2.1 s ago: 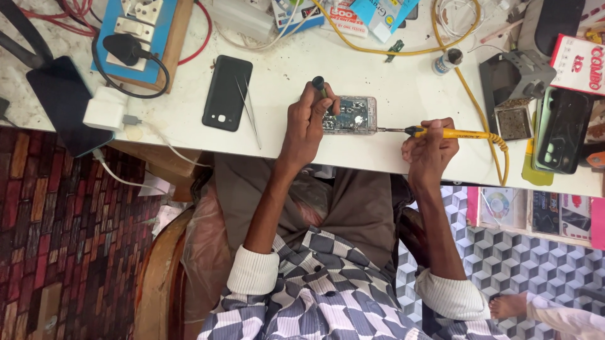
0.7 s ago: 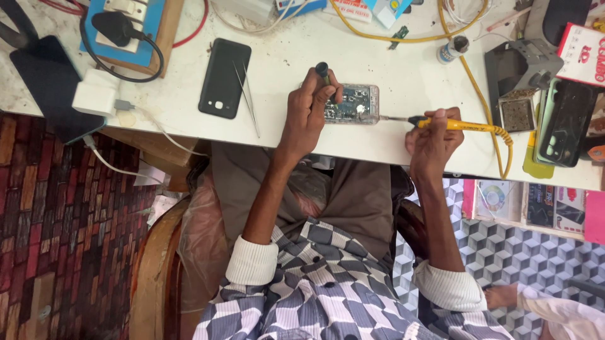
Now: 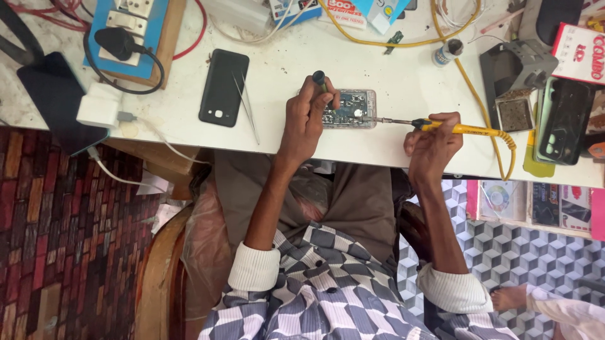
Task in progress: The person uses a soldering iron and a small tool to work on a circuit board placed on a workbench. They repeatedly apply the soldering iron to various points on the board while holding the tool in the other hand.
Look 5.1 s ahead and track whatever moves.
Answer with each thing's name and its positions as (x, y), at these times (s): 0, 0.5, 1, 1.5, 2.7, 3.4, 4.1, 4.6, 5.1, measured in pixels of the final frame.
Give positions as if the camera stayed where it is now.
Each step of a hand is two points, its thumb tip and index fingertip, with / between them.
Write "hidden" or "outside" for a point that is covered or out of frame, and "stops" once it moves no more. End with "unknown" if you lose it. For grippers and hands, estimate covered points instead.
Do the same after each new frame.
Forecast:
yellow soldering iron: (437, 126) (455, 130) (460, 127) (475, 116) (473, 109) (447, 130) (424, 133) stops
right hand: (455, 118)/(433, 121) (469, 123)/(449, 122) (462, 115)/(454, 117) (484, 106)/(472, 107) (483, 101)/(467, 103) (460, 123)/(446, 126) (436, 127)/(426, 127) stops

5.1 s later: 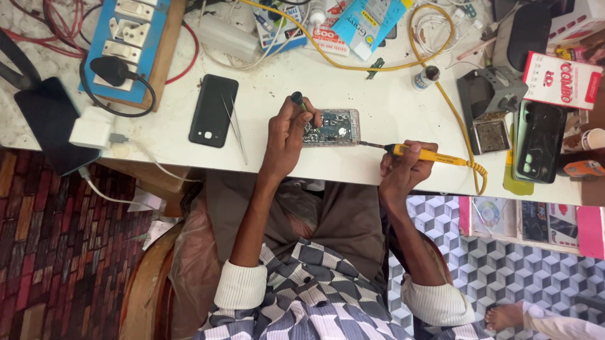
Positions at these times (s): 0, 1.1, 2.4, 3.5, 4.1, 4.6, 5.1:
yellow soldering iron: (408, 152) (407, 152) (409, 151) (419, 152) (435, 141) (435, 150) (428, 150)
right hand: (419, 145)/(409, 147) (417, 143)/(409, 147) (421, 141)/(412, 147) (434, 145)/(424, 148) (429, 140)/(435, 133) (439, 142)/(435, 142) (435, 139)/(426, 148)

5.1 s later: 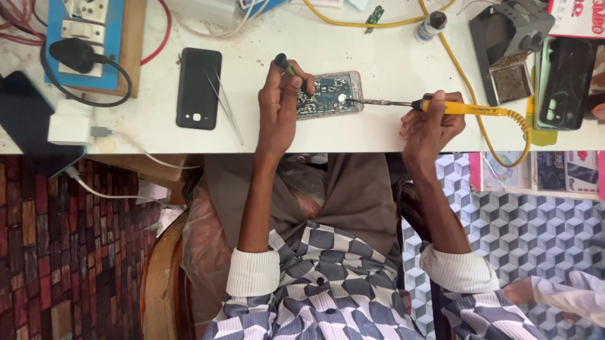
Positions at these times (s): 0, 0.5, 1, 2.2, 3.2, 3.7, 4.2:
yellow soldering iron: (436, 107) (431, 105) (429, 104) (429, 104) (413, 100) stops
right hand: (443, 92)/(433, 104) (437, 91)/(429, 101) (434, 89)/(424, 101) (434, 90)/(422, 99) (406, 92)/(399, 98) stops

